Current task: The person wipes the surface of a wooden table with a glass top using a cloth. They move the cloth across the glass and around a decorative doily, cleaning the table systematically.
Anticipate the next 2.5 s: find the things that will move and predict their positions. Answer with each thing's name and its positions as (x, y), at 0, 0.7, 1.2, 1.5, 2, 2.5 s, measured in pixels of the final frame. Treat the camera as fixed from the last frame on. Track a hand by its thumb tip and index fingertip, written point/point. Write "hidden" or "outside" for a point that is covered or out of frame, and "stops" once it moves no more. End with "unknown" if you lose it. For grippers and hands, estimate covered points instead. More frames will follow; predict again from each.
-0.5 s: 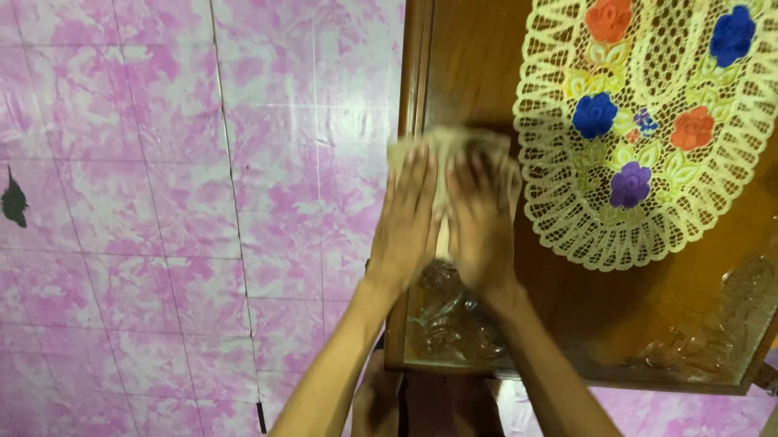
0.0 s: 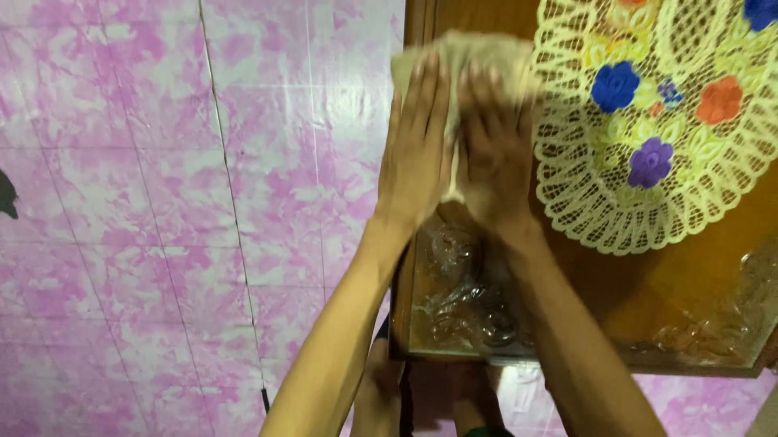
beige cleaning cloth: (459, 109) (459, 118) (461, 145) (459, 165) (461, 128) (470, 201)
left hand: (448, 131)/(442, 74) (450, 139)/(443, 72) (455, 150)/(454, 94) (453, 180)/(449, 127) (457, 142)/(450, 85) (463, 213)/(462, 169)
right hand: (454, 117)/(460, 77) (448, 131)/(454, 80) (471, 146)/(460, 102) (460, 175)/(458, 129) (451, 144)/(460, 95) (480, 204)/(465, 167)

